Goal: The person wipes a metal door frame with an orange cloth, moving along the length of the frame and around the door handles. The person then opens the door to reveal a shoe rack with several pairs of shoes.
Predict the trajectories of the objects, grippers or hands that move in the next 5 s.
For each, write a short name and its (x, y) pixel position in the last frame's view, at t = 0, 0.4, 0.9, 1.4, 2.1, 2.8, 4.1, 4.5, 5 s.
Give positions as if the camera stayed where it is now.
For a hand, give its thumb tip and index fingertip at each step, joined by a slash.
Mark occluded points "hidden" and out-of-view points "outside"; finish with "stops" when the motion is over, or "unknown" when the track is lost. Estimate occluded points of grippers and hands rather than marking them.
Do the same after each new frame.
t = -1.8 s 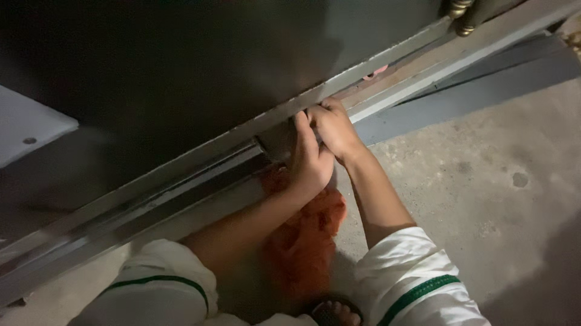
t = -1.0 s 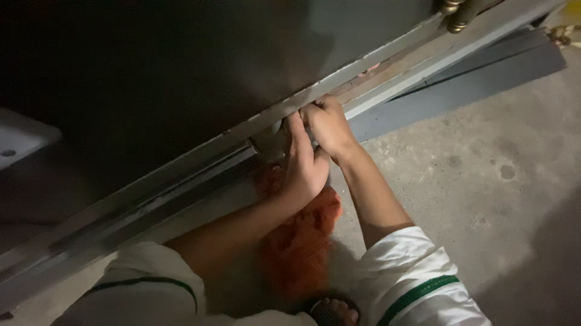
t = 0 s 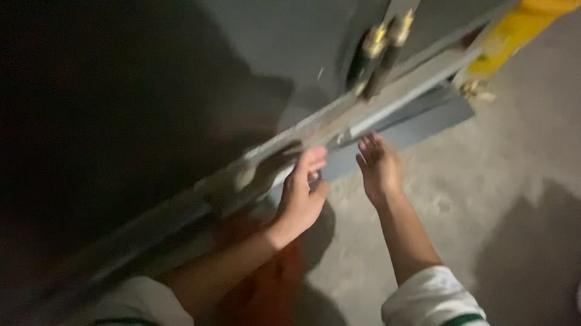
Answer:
gray drawer holding shoes: (363, 113) (372, 122) (371, 123) (377, 115) (373, 115) (369, 112) (375, 106) (357, 96) (365, 117)
left hand: (324, 184)/(321, 150) (317, 159)/(309, 158) (313, 146)/(308, 143) (351, 155)/(342, 134) (343, 145)/(336, 140) (337, 143)/(334, 131) (356, 130)/(345, 121) (342, 132)/(341, 102) (375, 170)/(375, 146)
right hand: (380, 142)/(371, 134) (383, 130)/(375, 126) (388, 124)/(379, 121) (357, 144)/(351, 131) (349, 152)/(350, 122) (345, 138)/(342, 114) (349, 156)/(349, 116) (367, 153)/(385, 105) (429, 171)/(437, 123)

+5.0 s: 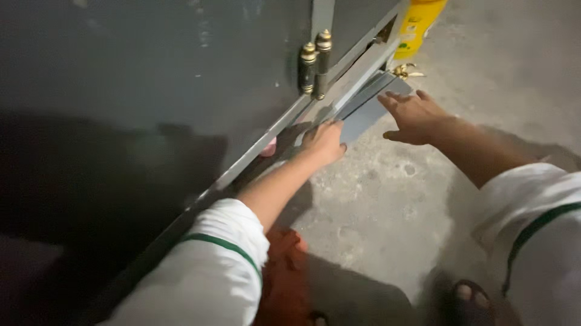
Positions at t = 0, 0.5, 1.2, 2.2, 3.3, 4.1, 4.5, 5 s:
left hand: (343, 149)/(337, 129) (323, 128)/(315, 113) (328, 114)/(319, 101) (330, 92)/(326, 100) (298, 120)/(303, 117) (310, 114)/(304, 119) (308, 115)/(304, 119) (305, 111)/(302, 115)
right hand: (387, 138)/(382, 98) (359, 127)/(369, 102) (370, 79)/(368, 83) (350, 50)/(341, 60) (361, 33)/(351, 56) (359, 60)/(349, 64) (356, 67)/(347, 66) (354, 70)/(345, 74)

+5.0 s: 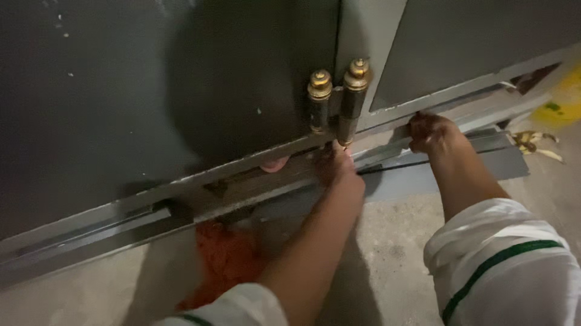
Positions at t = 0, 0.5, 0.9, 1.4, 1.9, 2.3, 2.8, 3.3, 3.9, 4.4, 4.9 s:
long gray drawer front panel: (392, 179) (392, 179) (392, 179) (392, 179) (392, 179) (392, 179) (392, 179) (392, 179) (392, 179) (392, 179) (403, 241)
left hand: (345, 141)/(340, 144) (342, 139)/(339, 142) (339, 141)/(338, 144) (339, 140)/(339, 144) (340, 142)/(342, 148) (339, 147)/(338, 148) (337, 152)/(337, 153) (369, 186)/(359, 165) (361, 185)/(348, 165) (362, 212)/(345, 169) (396, 230)/(387, 211)
right hand: (434, 110)/(419, 111) (434, 111)/(422, 113) (433, 111)/(422, 113) (430, 113)/(422, 115) (431, 113)/(425, 116) (437, 119)/(428, 121) (454, 168)/(441, 169) (444, 177)/(432, 174) (440, 185)/(433, 186) (474, 219)/(469, 215) (503, 253)/(499, 248)

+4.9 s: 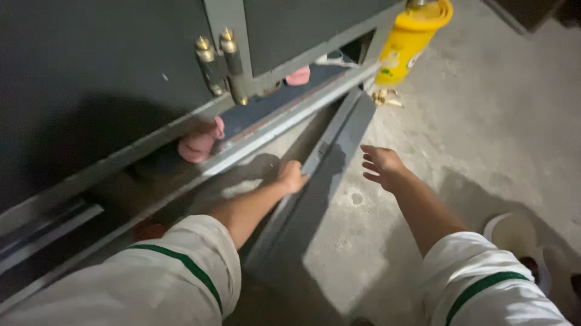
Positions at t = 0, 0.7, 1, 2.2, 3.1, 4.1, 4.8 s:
long gray drawer front panel: (318, 181) (327, 154) (303, 137) (282, 122) (273, 98) (270, 106) (276, 119)
gray drawer holding shoes: (261, 116) (261, 116) (261, 116) (261, 116) (261, 116) (261, 116) (262, 100)
left hand: (310, 174)/(300, 165) (298, 166)/(308, 154) (267, 149)/(270, 143) (257, 130)/(259, 123) (241, 107)/(248, 90) (236, 126)/(246, 126) (228, 141)/(237, 142)
right hand: (365, 148)/(366, 151) (366, 117)/(367, 124) (340, 116)/(340, 116) (333, 94)/(321, 97) (316, 73)/(308, 74) (317, 76)/(313, 78) (316, 82)/(314, 84)

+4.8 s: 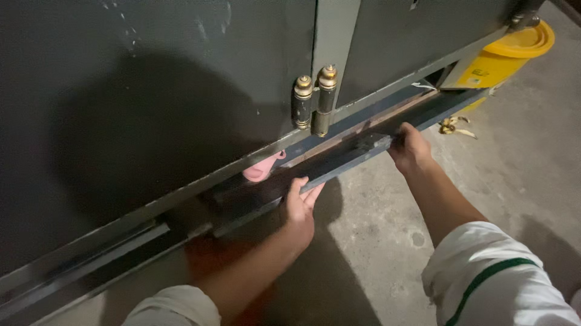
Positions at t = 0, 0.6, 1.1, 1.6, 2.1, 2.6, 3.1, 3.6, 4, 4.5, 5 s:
long gray drawer front panel: (350, 158) (349, 164) (352, 171) (369, 177) (372, 189) (388, 212) (386, 218) (383, 221) (386, 220) (386, 214) (385, 213)
gray drawer holding shoes: (338, 136) (336, 141) (335, 145) (342, 143) (341, 149) (353, 167) stops
left hand: (300, 181)/(308, 179) (307, 187)/(313, 185) (330, 195)/(328, 190) (333, 196)/(334, 193) (335, 213)/(341, 211) (358, 244)/(364, 240) (364, 254)/(376, 266) (360, 248)/(383, 254) (361, 248)/(382, 254) (359, 233)/(382, 240) (363, 233)/(384, 240)
right hand: (400, 125)/(397, 126) (404, 138)/(401, 136) (407, 137)/(404, 137) (430, 146)/(429, 144) (435, 160)/(428, 158) (453, 182)/(448, 181) (447, 191)/(441, 184) (442, 194)/(438, 194) (442, 194)/(437, 198) (441, 182)/(441, 186) (440, 183)/(441, 187)

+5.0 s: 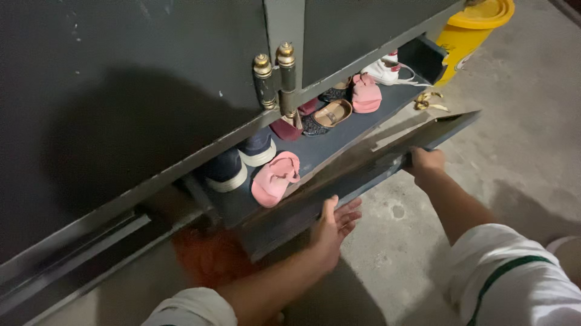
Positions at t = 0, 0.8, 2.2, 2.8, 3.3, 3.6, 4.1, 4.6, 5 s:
long gray drawer front panel: (360, 179) (356, 182) (342, 174) (338, 172) (338, 167) stops
left hand: (335, 197)/(356, 202) (312, 199)/(320, 201) (280, 221)/(281, 199) (279, 213)/(279, 190) (273, 212)/(272, 187) (273, 210)/(271, 185) (279, 212)/(275, 185) (295, 211)/(294, 209) (287, 213)/(289, 210)
right hand: (410, 148)/(412, 152) (399, 157)/(398, 155) (374, 135)/(359, 137) (366, 128)/(354, 130) (363, 125)/(350, 122) (366, 126)/(352, 126) (392, 133)/(373, 144) (367, 139)/(367, 146) (352, 139)/(352, 143)

